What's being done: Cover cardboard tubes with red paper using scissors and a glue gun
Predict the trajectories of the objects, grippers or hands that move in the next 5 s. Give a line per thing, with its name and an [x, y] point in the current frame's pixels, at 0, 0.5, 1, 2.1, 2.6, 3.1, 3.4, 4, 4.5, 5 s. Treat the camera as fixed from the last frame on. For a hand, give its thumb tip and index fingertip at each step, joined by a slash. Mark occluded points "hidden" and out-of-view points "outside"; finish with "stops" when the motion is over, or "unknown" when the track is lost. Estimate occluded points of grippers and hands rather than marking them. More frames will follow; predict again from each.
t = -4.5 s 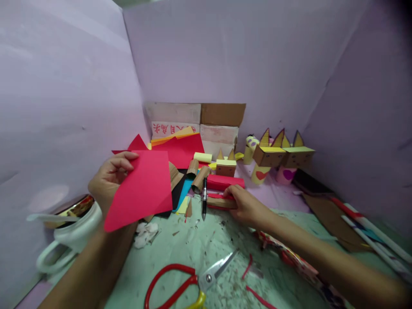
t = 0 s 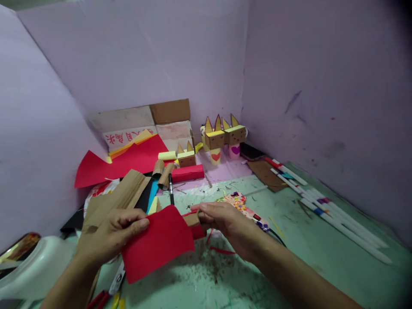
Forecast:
red paper sheet with notched edge: [158, 240] [154, 235] [158, 231] [159, 233] [160, 232] [166, 231] [166, 238] [165, 246] [168, 244] [170, 245]
cardboard tube partly covered in red paper: [195, 225] [192, 228] [185, 243] [187, 244] [183, 247] [185, 260] [185, 282] [187, 289] [189, 284] [190, 283]
left hand: [148, 219]/[140, 237] [146, 216]/[140, 230] [153, 213]/[144, 228] [155, 216]/[148, 227] [154, 207]/[151, 215] unknown
right hand: [198, 206]/[197, 217] [209, 243]/[195, 212] [200, 243]/[190, 220] [191, 232]/[189, 217] [191, 236]/[189, 217] [200, 237]/[194, 228] [206, 247]/[202, 238] [204, 255]/[197, 238] [203, 254]/[204, 229] [193, 254]/[199, 224]

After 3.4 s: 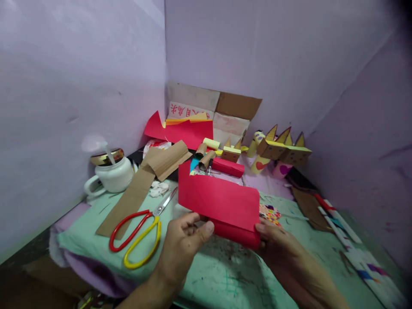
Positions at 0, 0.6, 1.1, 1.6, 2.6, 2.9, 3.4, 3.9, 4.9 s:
red paper sheet with notched edge: [218, 199] [217, 204] [216, 204] [217, 206] [222, 206] [203, 214] [195, 250] [196, 249] [172, 226]
cardboard tube partly covered in red paper: [232, 233] [232, 238] [230, 238] [230, 238] [228, 231] [234, 233] [234, 243] [230, 244] [243, 269]
left hand: [215, 224]/[209, 232] [220, 219]/[205, 236] [219, 222]/[212, 227] [223, 223]/[216, 228] [223, 222]/[215, 225] [207, 235]/[202, 219] [186, 234]/[176, 210] unknown
right hand: [252, 222]/[245, 216] [250, 227]/[240, 214] [249, 226]/[243, 212] [239, 222]/[239, 207] [239, 226]/[248, 212] [247, 258]/[252, 259] [241, 276]/[240, 269] [244, 273]/[252, 247] [254, 298]/[256, 254]

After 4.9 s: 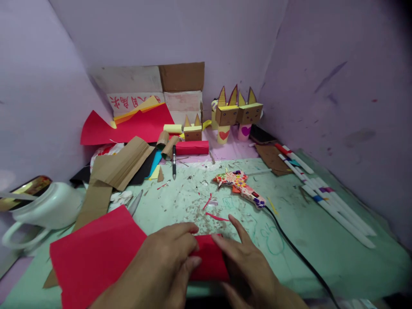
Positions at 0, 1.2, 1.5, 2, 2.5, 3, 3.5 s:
red paper sheet with notched edge: [109, 253] [150, 233] [148, 251] [133, 229] [140, 198] [176, 163] [173, 189]
cardboard tube partly covered in red paper: [207, 256] [218, 241] [211, 249] [195, 250] [179, 265] [179, 239] [178, 225]
left hand: [197, 254]/[202, 268] [186, 273]/[190, 252] [171, 300]/[186, 239] [177, 244]/[165, 215] [173, 248]/[175, 218] [172, 209]/[186, 198] [172, 243]/[177, 212]
right hand: [227, 274]/[212, 238] [233, 263]/[229, 260] [227, 269]/[217, 252] [209, 274]/[185, 269] [231, 245]/[219, 210] [186, 211]/[178, 206] [189, 211]/[190, 198]

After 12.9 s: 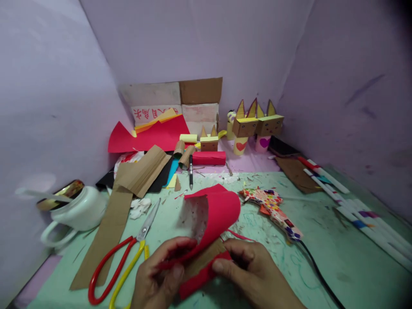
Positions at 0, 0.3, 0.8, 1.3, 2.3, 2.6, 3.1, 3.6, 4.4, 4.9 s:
red paper sheet with notched edge: [218, 215] [219, 216] [203, 226] [220, 224] [197, 205] [200, 204] [203, 198] [211, 203] [217, 201] [220, 211]
cardboard tube partly covered in red paper: [203, 268] [206, 273] [199, 278] [201, 266] [190, 247] [192, 244] [197, 238] [199, 244] [201, 241] [200, 255]
left hand: [184, 260]/[190, 244] [193, 262]/[197, 255] [187, 257]/[196, 264] [194, 271]/[196, 248] [185, 267]/[188, 231] [188, 265]/[191, 231] [189, 245]/[194, 224] [200, 272]/[193, 223] [199, 260]/[186, 223] [194, 259]/[191, 239]
right hand: [209, 265]/[201, 266] [209, 282]/[208, 268] [206, 280]/[208, 276] [205, 261]/[208, 261] [266, 216]/[278, 214] [213, 250]/[206, 234] [203, 235]/[210, 209] [202, 236]/[207, 225] [204, 245]/[201, 216] [202, 238]/[205, 230]

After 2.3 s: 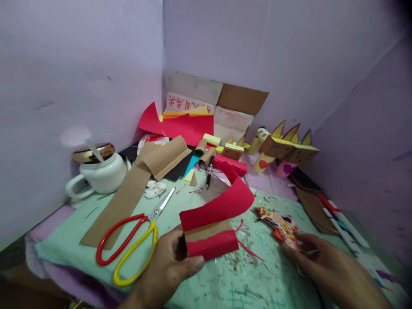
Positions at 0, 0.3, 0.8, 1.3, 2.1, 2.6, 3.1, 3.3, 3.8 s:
red paper sheet with notched edge: [225, 204] [229, 204] [230, 200] [238, 208] [243, 208] [249, 218] [249, 219] [249, 215] [252, 218]
cardboard tube partly covered in red paper: [211, 241] [212, 240] [216, 236] [219, 242] [218, 240] [220, 252] [220, 254] [219, 253] [224, 252]
left hand: [208, 259]/[208, 226] [211, 258]/[212, 227] [212, 239]/[213, 221] [221, 269]/[213, 220] [216, 258]/[203, 218] [215, 255]/[208, 234] [215, 250]/[209, 237] [215, 246]/[208, 239] [222, 278]/[215, 237]
right hand: [281, 238]/[291, 241] [231, 252]/[228, 235] [224, 235]/[230, 212] [225, 236]/[226, 226] [222, 245]/[223, 217] [226, 238]/[229, 231] [227, 235]/[229, 236] [228, 232]/[229, 229] [233, 226]/[238, 231]

